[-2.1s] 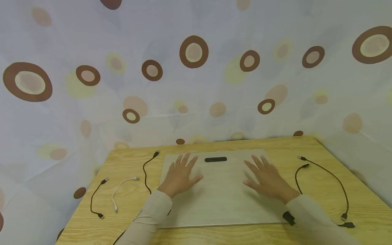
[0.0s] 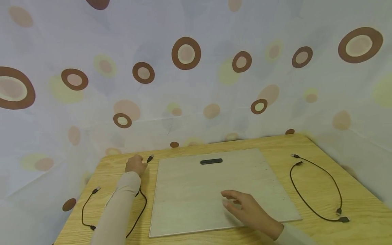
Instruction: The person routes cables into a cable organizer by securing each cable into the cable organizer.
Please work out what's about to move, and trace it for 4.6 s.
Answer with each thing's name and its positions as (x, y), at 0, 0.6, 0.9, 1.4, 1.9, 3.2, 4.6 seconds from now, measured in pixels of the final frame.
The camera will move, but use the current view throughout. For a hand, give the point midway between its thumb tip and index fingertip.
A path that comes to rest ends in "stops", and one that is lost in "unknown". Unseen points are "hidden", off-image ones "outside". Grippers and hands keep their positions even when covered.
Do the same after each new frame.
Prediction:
long black USB cable: (146, 200) (145, 200) (146, 200) (151, 158) hidden (152, 200) (167, 192)
left hand: (151, 159) (153, 162) (153, 163) (154, 161) (156, 161) (155, 154) (155, 139)
right hand: (226, 194) (223, 200) (223, 203) (226, 203) (226, 205) (229, 204) (230, 206)

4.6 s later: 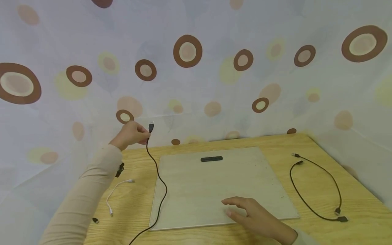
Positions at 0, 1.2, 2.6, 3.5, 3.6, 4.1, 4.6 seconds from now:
long black USB cable: (165, 186) (178, 175) (176, 172) (176, 174) (176, 174) (168, 176) (169, 178)
left hand: (156, 136) (150, 128) (150, 133) (147, 135) (147, 135) (142, 135) (131, 142)
right hand: (228, 202) (221, 202) outside (166, 244) outside outside (193, 240)

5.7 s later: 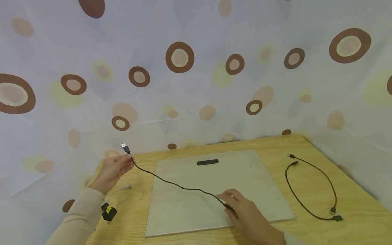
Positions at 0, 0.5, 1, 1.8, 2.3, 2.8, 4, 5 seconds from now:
long black USB cable: (178, 186) (191, 187) (198, 195) (204, 205) (211, 211) (216, 221) (215, 223) (214, 223)
left hand: (140, 155) (143, 157) (154, 161) (182, 167) (194, 166) (202, 162) stops
right hand: (224, 200) (243, 194) (250, 198) (260, 197) (268, 196) (267, 196) (262, 203) (262, 205)

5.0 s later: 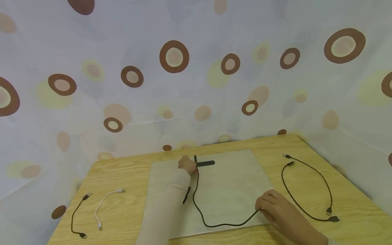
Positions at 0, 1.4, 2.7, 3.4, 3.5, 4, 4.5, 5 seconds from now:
long black USB cable: (211, 227) (212, 223) (210, 224) (210, 225) (210, 225) (211, 224) (212, 223) (218, 214)
right hand: (259, 207) (261, 205) (258, 206) (258, 205) (258, 204) (260, 206) (258, 199) (255, 177)

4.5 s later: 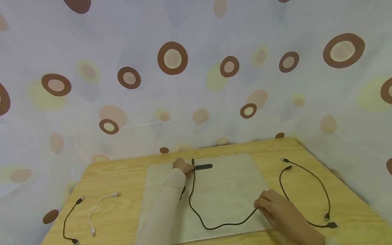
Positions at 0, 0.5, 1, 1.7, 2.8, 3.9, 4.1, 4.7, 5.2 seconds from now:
long black USB cable: (209, 229) (215, 219) (219, 219) (219, 212) (217, 214) (203, 215) stops
short black USB cable: (64, 222) (64, 222) (64, 222) (64, 222) (64, 222) (64, 222) (64, 222) (64, 222) (65, 208)
left hand: (196, 165) (195, 165) (194, 164) (197, 185) (197, 188) (129, 190) (117, 190) (88, 195) (84, 204)
right hand: (257, 204) (254, 182) (251, 175) (248, 172) (246, 180) (207, 216) (205, 220) (202, 226) (202, 226)

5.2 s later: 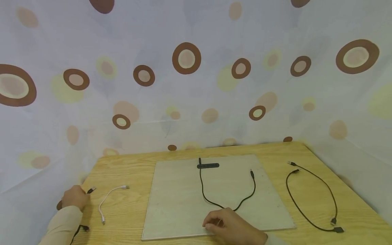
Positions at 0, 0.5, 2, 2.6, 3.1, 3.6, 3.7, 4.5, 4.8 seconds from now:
short black USB cable: (90, 191) (91, 191) (77, 222) (91, 220) (110, 215) (128, 207) (131, 206) (149, 202) (154, 201)
left hand: (95, 195) (96, 192) (100, 194) (118, 183) (131, 181) (142, 177) (144, 176) (154, 173) (157, 174)
right hand: (209, 222) (211, 219) (213, 216) (212, 214) (213, 215) (211, 213) (210, 213) (185, 208) (179, 213)

